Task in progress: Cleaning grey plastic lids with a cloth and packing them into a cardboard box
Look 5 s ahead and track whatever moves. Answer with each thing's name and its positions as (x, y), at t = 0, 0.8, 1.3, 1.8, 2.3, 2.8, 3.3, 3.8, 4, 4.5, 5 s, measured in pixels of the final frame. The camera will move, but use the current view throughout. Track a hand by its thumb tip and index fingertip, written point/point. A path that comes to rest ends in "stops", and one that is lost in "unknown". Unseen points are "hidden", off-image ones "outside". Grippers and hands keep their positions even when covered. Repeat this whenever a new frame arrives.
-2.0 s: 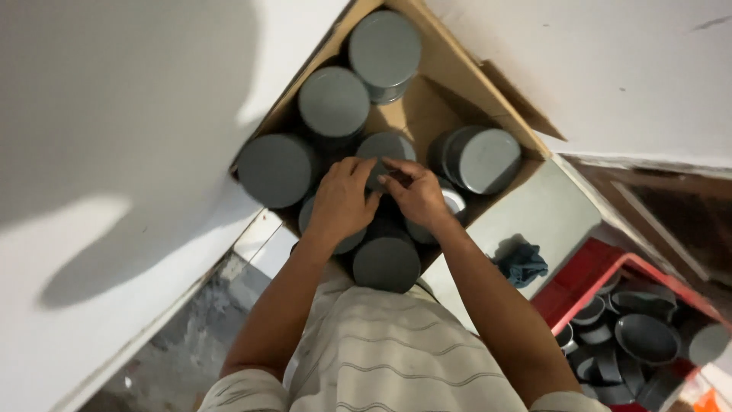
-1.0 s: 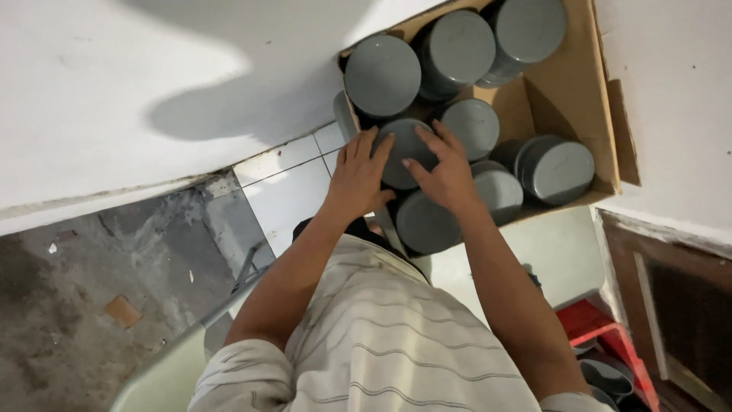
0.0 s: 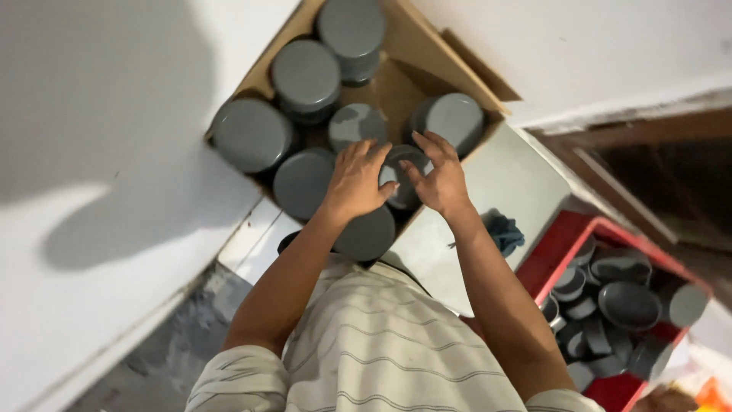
stack of grey plastic lids: (403, 175) (403, 175) (403, 175) (403, 175) (405, 177) (406, 176) (408, 110) (403, 68) (400, 74) stops
left hand: (394, 186)/(389, 145) (446, 115)/(424, 107) (458, 103)/(425, 102) (455, 98)/(417, 95) (419, 151)/(405, 144) (396, 177)/(383, 176) (393, 97)/(367, 91) (383, 57)/(369, 63) (389, 70)/(373, 69) (382, 90)/(377, 88) (387, 96)/(377, 94)
right hand: (402, 166)/(415, 135) (443, 151)/(465, 118) (436, 146)/(463, 116) (435, 150)/(466, 116) (412, 178)/(420, 147) (407, 183)/(429, 149) (400, 125)/(429, 86) (402, 72)/(424, 46) (396, 91)/(419, 59) (399, 96)/(409, 91) (398, 93)/(406, 85)

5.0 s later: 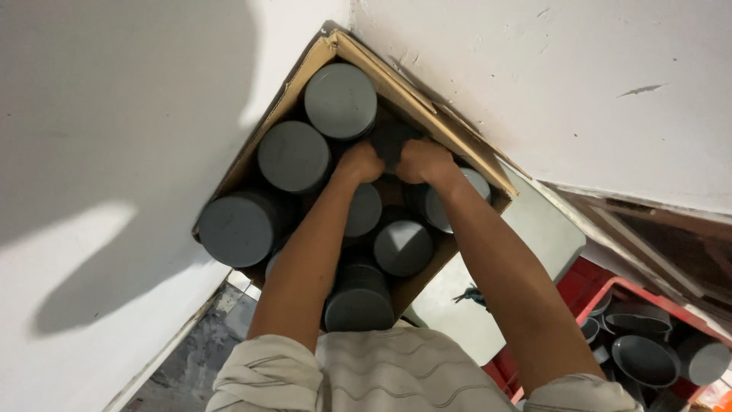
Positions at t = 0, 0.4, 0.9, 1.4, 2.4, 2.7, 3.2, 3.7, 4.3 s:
stack of grey plastic lids: (395, 149) (390, 149) (391, 150) (390, 153) (399, 165) (399, 165) hidden hidden hidden
stack of grey plastic lids: (460, 198) (460, 198) (460, 198) (460, 198) (459, 201) (446, 192) (397, 153) stops
left hand: (384, 164)/(374, 156) (375, 175)/(370, 151) (374, 170)/(369, 171) (378, 177)/(372, 181) (444, 244)/(458, 191) (438, 234)/(438, 190) (396, 194)/(384, 142) (384, 180)/(384, 150) (397, 250)/(389, 213)
right hand: (394, 174)/(404, 157) (402, 166)/(414, 165) (402, 161)/(421, 164) (396, 172)/(410, 167) (450, 226)/(473, 190) (434, 224)/(469, 183) (391, 178)/(423, 138) (395, 174)/(408, 143) (407, 219)/(405, 194)

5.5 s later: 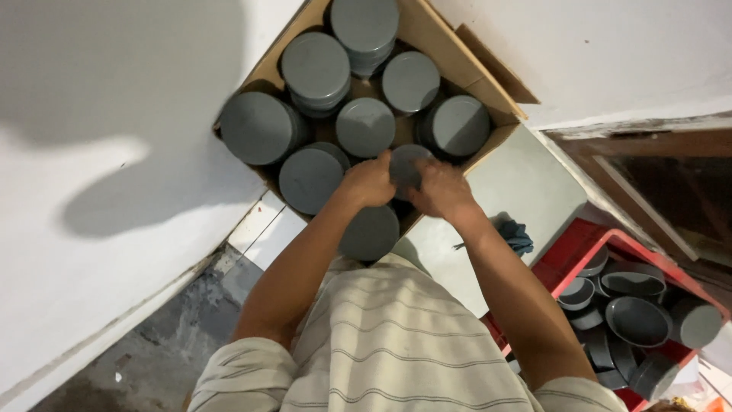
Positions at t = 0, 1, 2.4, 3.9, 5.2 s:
stack of grey plastic lids: (368, 231) (368, 220) (407, 112) (411, 73) (411, 73)
left hand: (393, 185)/(386, 151) (359, 278)/(340, 229) (394, 151)/(381, 89) (370, 218)/(360, 192) (312, 217)/(274, 169)
right hand: (406, 191)/(414, 166) (370, 246)/(372, 200) (408, 128)/(434, 90) (385, 205)/(385, 177) (312, 194)/(314, 152)

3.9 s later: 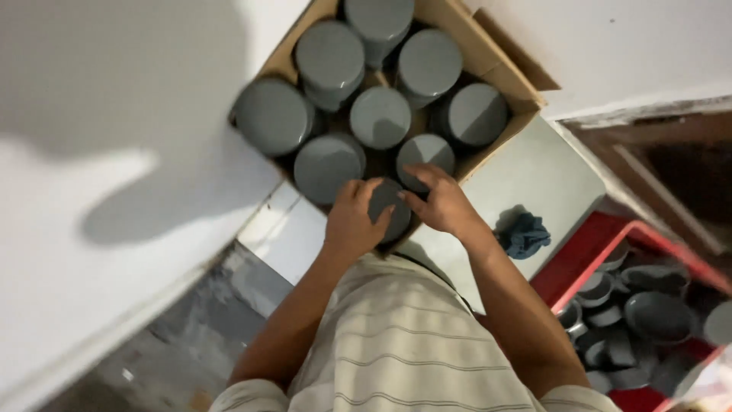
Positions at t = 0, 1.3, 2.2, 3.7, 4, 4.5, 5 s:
stack of grey plastic lids: (327, 169) (328, 169) (488, 112) stops
stack of grey plastic lids: (271, 116) (271, 116) (271, 116) (271, 116) (271, 116) (274, 113) (335, 111)
left hand: (390, 208)/(380, 181) (329, 207)/(293, 157) (469, 144)/(478, 80) (344, 175)/(324, 134) (316, 172)/(295, 142) (288, 146)/(240, 110) (344, 149)/(306, 106)
right hand: (405, 195)/(405, 167) (331, 182)/(334, 140) (474, 124)/(513, 96) (356, 159)/(355, 132) (321, 161)/(316, 132) (279, 126)/(275, 85) (337, 127)/(346, 81)

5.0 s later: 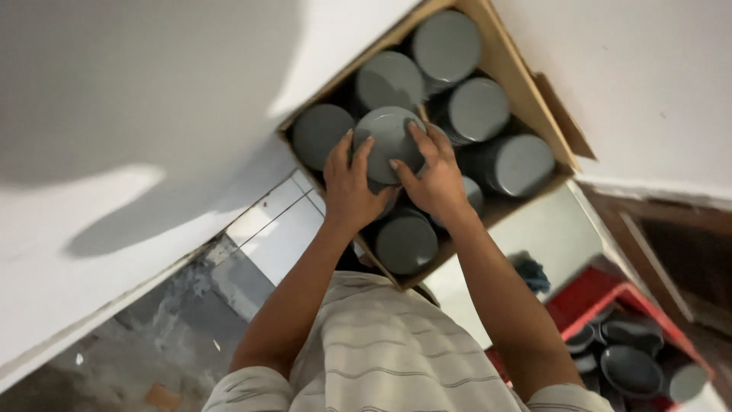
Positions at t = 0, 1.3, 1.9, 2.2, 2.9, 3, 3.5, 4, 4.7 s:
stack of grey plastic lids: (390, 144) (469, 209) (448, 180) (428, 155) (433, 154) (444, 149) (491, 103) (493, 105) (488, 109)
left hand: (394, 183)/(370, 139) (459, 233)/(464, 178) (439, 174)/(430, 146) (423, 155)/(410, 127) (426, 151)/(412, 127) (438, 144)/(424, 118) (476, 108)/(467, 80) (470, 118)/(467, 89) (479, 123)/(496, 97)
right hand: (394, 163)/(413, 121) (468, 225)/(494, 192) (453, 185)/(473, 155) (435, 164)/(454, 134) (434, 159)/(459, 130) (443, 152)/(469, 125) (489, 120)/(518, 89) (478, 125)/(497, 102) (488, 125)/(504, 103)

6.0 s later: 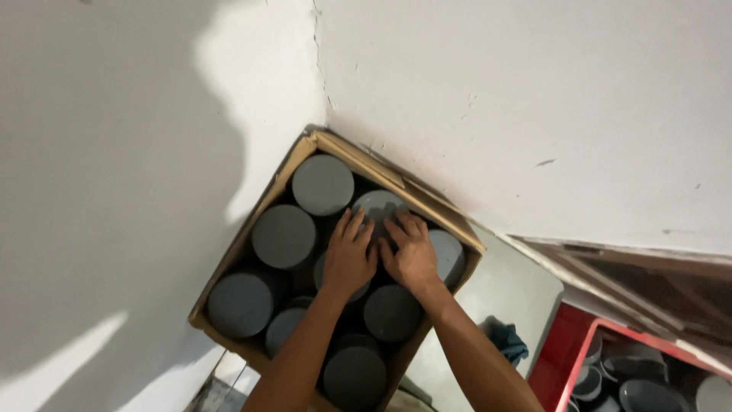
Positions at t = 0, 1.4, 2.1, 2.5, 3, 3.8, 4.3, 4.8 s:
left hand: (373, 243)/(372, 221) (279, 271)/(257, 244) (289, 285)/(270, 252) (332, 297)/(329, 278) (327, 301)/(324, 276) (400, 323)/(396, 285) (496, 385)/(500, 343) outside/(551, 381)
right hand: (382, 239)/(387, 221) (287, 245)/(306, 223) (294, 248)/(311, 227) (348, 286)/(339, 264) (358, 292)/(343, 271) (410, 301)/(410, 285) (500, 358)/(510, 343) (549, 401)/(570, 386)

